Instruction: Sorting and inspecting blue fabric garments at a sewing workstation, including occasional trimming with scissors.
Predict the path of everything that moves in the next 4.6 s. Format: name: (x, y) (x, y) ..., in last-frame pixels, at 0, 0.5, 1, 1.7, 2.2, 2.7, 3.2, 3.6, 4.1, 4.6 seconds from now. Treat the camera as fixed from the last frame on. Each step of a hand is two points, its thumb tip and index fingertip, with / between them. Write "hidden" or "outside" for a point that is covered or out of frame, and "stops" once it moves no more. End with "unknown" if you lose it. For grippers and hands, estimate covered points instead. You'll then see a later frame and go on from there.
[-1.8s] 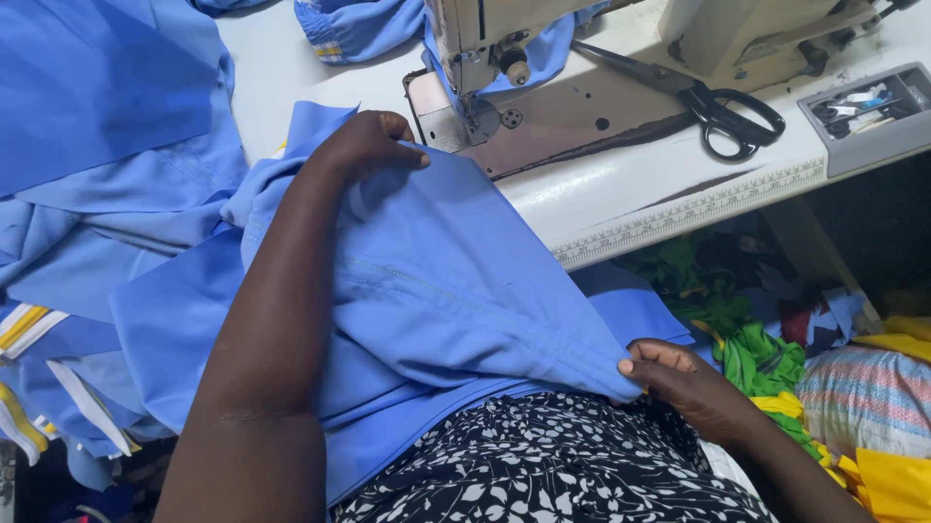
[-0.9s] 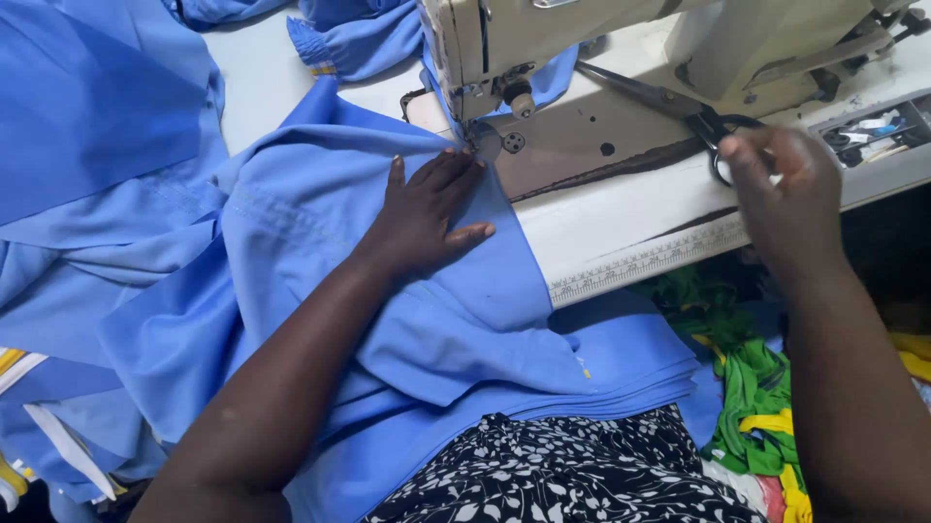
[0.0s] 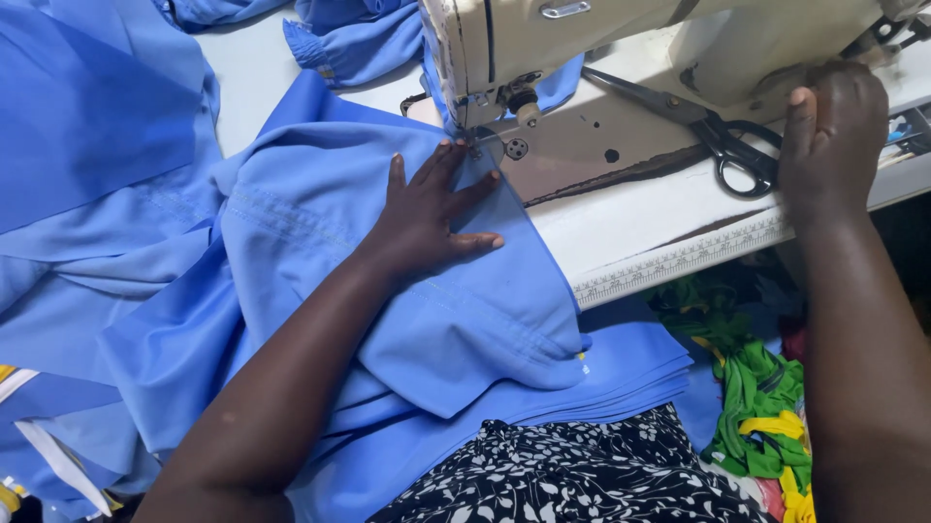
two-tone blue garment with striped trim: (364, 247) (380, 243) (378, 244) (357, 283) (362, 269) (368, 238) (346, 207) (326, 187) (316, 175) (306, 169)
left hand: (499, 246)/(499, 179) (443, 235)/(408, 196) (425, 256)/(418, 229) (511, 408)/(516, 402) (491, 402)/(506, 385) (536, 396)/(533, 391) (512, 321)/(525, 304) (481, 249)/(504, 232) (482, 205)/(484, 179) (466, 177)/(469, 170)
right hand: (806, 88)/(812, 105) (557, 229)/(540, 210) (523, 375)/(540, 376) (517, 386)/(526, 389) (526, 382)/(521, 363) (543, 381)/(533, 365) (527, 306)/(522, 296) (512, 242)/(503, 240) (553, 171)/(558, 166) (776, 92)/(786, 117)

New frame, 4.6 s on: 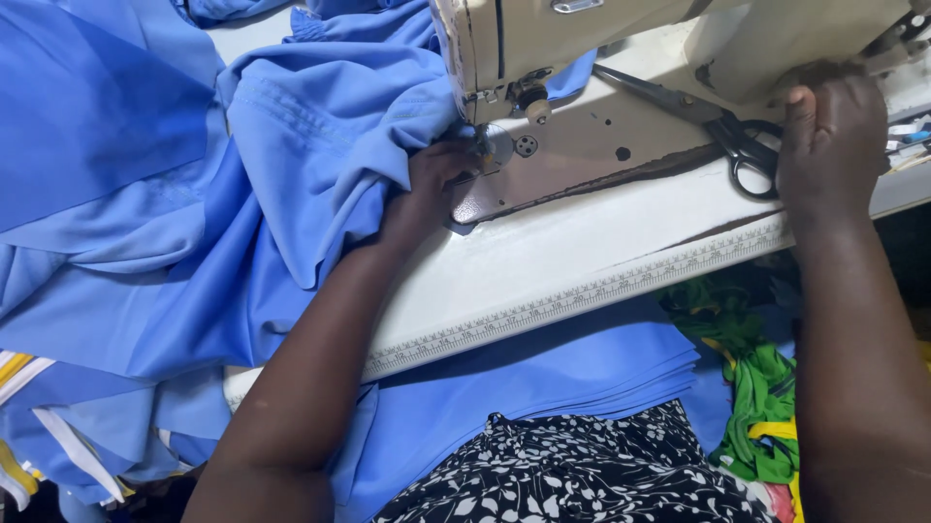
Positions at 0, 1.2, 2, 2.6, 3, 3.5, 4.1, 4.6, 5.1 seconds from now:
two-tone blue garment with striped trim: (320, 167) (351, 195) (425, 314) (362, 271) (369, 280) (414, 310) (444, 292) (437, 297) (428, 309)
left hand: (480, 176)/(483, 168) (368, 200)/(348, 205) (439, 308)/(444, 285) (236, 174)/(233, 129) (376, 192)/(378, 191) (384, 229)/(384, 232) (450, 153)/(439, 161) (453, 153)/(440, 159) (143, 186)/(118, 169)
right hand: (803, 92)/(813, 117) (832, 93)/(826, 98) (559, 219)/(539, 198) (510, 277)/(499, 247) (419, 299)/(417, 286) (572, 256)/(556, 236) (571, 320)/(572, 338) (599, 331)/(591, 325) (611, 318)/(614, 352)

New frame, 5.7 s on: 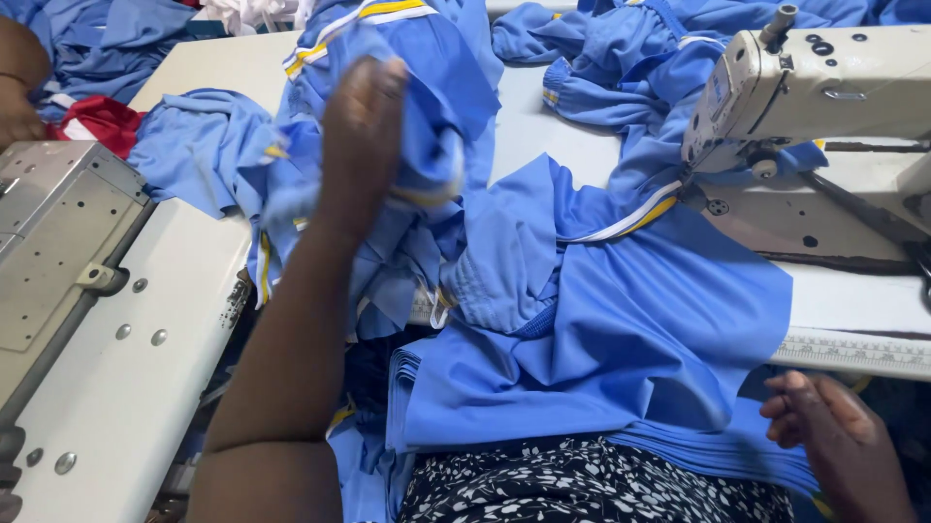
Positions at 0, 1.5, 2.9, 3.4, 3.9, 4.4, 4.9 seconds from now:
black-handled scissors: (905, 238) (905, 238) (845, 444) (847, 471) (894, 346) (898, 263) (898, 263)
light blue fabric piece with striped trim: (371, 153) (709, 327) (708, 349) (741, 377) (725, 369) (703, 333) (707, 338)
left hand: (393, 65)/(394, 102) (742, 291)/(745, 293) (799, 295)/(790, 288) (860, 350)/(844, 341) (808, 349)/(798, 336) (791, 268)/(780, 262) (786, 267)/(773, 257)
right hand: (792, 376)/(765, 387) (671, 377)/(670, 360) (804, 497)/(858, 490) (824, 507)/outside (917, 404)/outside (750, 375)/(743, 359) (772, 387)/(781, 343)

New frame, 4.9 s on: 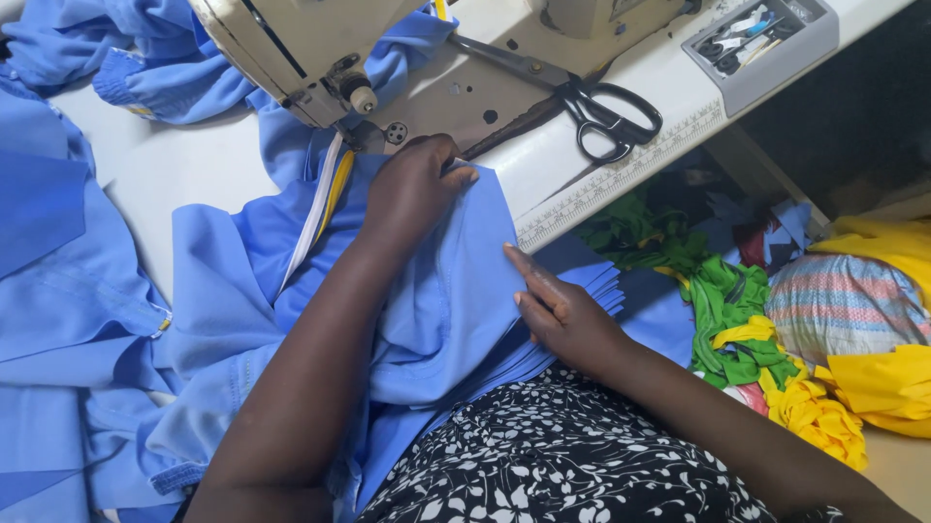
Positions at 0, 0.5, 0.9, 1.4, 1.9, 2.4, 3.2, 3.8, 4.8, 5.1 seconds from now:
two-tone blue garment with striped trim: (284, 283) (313, 289) (250, 303) (250, 292) (236, 284) (226, 287) (249, 297) (253, 313) (275, 293) (241, 284)
light blue fabric piece with striped trim: (451, 291) (449, 310) (370, 302) (364, 280) (356, 272) (345, 278) (325, 288) (319, 316) (281, 234) (318, 253)
left hand: (471, 172)/(459, 165) (493, 222)/(487, 201) (381, 214)/(363, 183) (382, 216)/(363, 162) (376, 197)/(368, 150) (374, 205)/(366, 154) (377, 390)/(364, 368) (402, 419)/(389, 417) (291, 332)/(247, 300) (365, 321)/(346, 291)
right hand: (523, 301)/(510, 251) (513, 302)/(498, 250) (420, 275)/(405, 233) (603, 12)/(651, 25) (629, 14)/(662, 48) (623, 17)/(649, 32) (454, 396)/(457, 407) (390, 431)/(422, 439) (431, 354)/(414, 333) (451, 362)/(433, 341)

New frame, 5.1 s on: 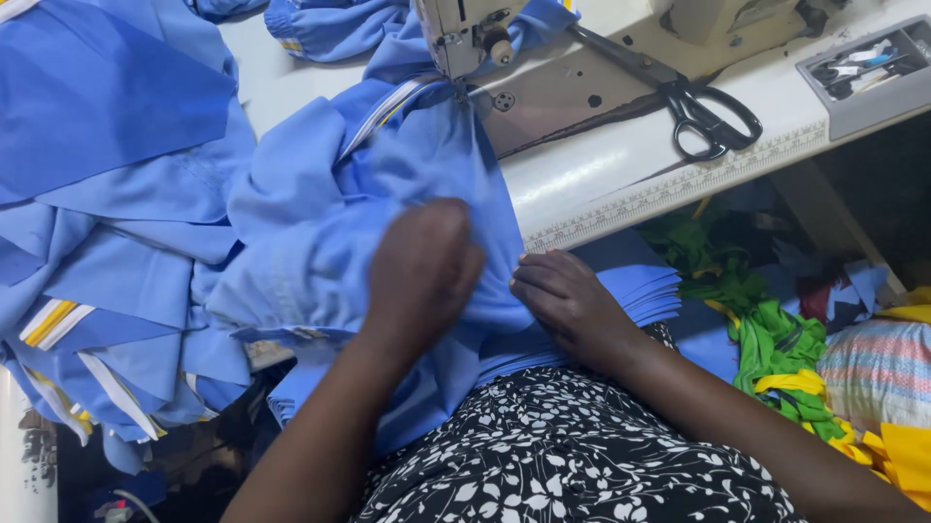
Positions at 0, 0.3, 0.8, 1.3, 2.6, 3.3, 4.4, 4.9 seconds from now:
two-tone blue garment with striped trim: (342, 211) (358, 219) (348, 229) (346, 231) (337, 208) (335, 212) (321, 179) (315, 163)
light blue fabric piece with striped trim: (436, 182) (451, 188) (447, 181) (440, 175) (417, 137) (421, 137) (388, 83) (371, 63)
left hand: (464, 249)/(457, 217) (481, 270)/(479, 231) (502, 245)/(492, 240) (494, 256)/(504, 233) (476, 209)/(452, 204) (499, 219)/(499, 214) (472, 150)/(475, 138) (460, 135)/(466, 134)
right hand: (526, 309)/(511, 288) (529, 309)/(516, 287) (528, 303)/(516, 285) (525, 302)/(513, 286) (504, 248)/(495, 231) (502, 249)/(495, 238) (480, 179)/(477, 171) (778, 19)/(804, 41)

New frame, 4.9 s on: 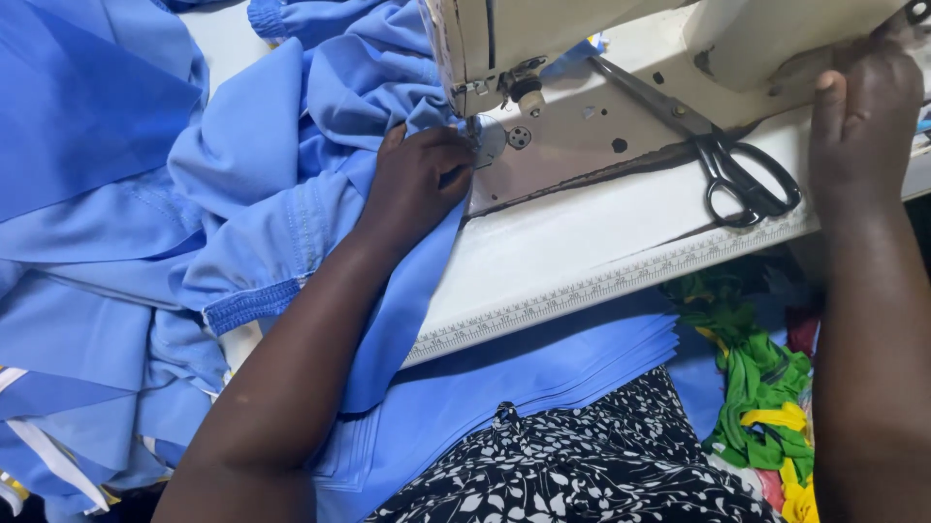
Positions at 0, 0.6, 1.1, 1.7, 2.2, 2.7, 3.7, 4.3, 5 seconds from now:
two-tone blue garment with striped trim: (298, 189) (295, 187) (372, 206) (375, 142) (375, 142) (375, 142) (336, 34) (382, 21) (382, 21)
light blue fabric piece with striped trim: (371, 94) (369, 96) (408, 116) (387, 47) (387, 47) (387, 47) hidden hidden hidden
bunched blue garments with elastic cuffs: (327, 17) (327, 17) outside outside outside outside outside outside hidden
left hand: (468, 173)/(474, 171) (465, 180)/(473, 175) (445, 27)/outside outside outside outside (343, 132)/(304, 69) (340, 106)/(321, 56) (438, 395)/(442, 374)
right hand: (832, 76)/(850, 98) (824, 72)/(831, 74) (821, 73)/(831, 65) (811, 126)/(825, 138) (793, 58)/(822, 10) (805, 76)/(838, 39) (817, 86)/(849, 62) (825, 91)/(859, 60) (551, 379)/(558, 372)

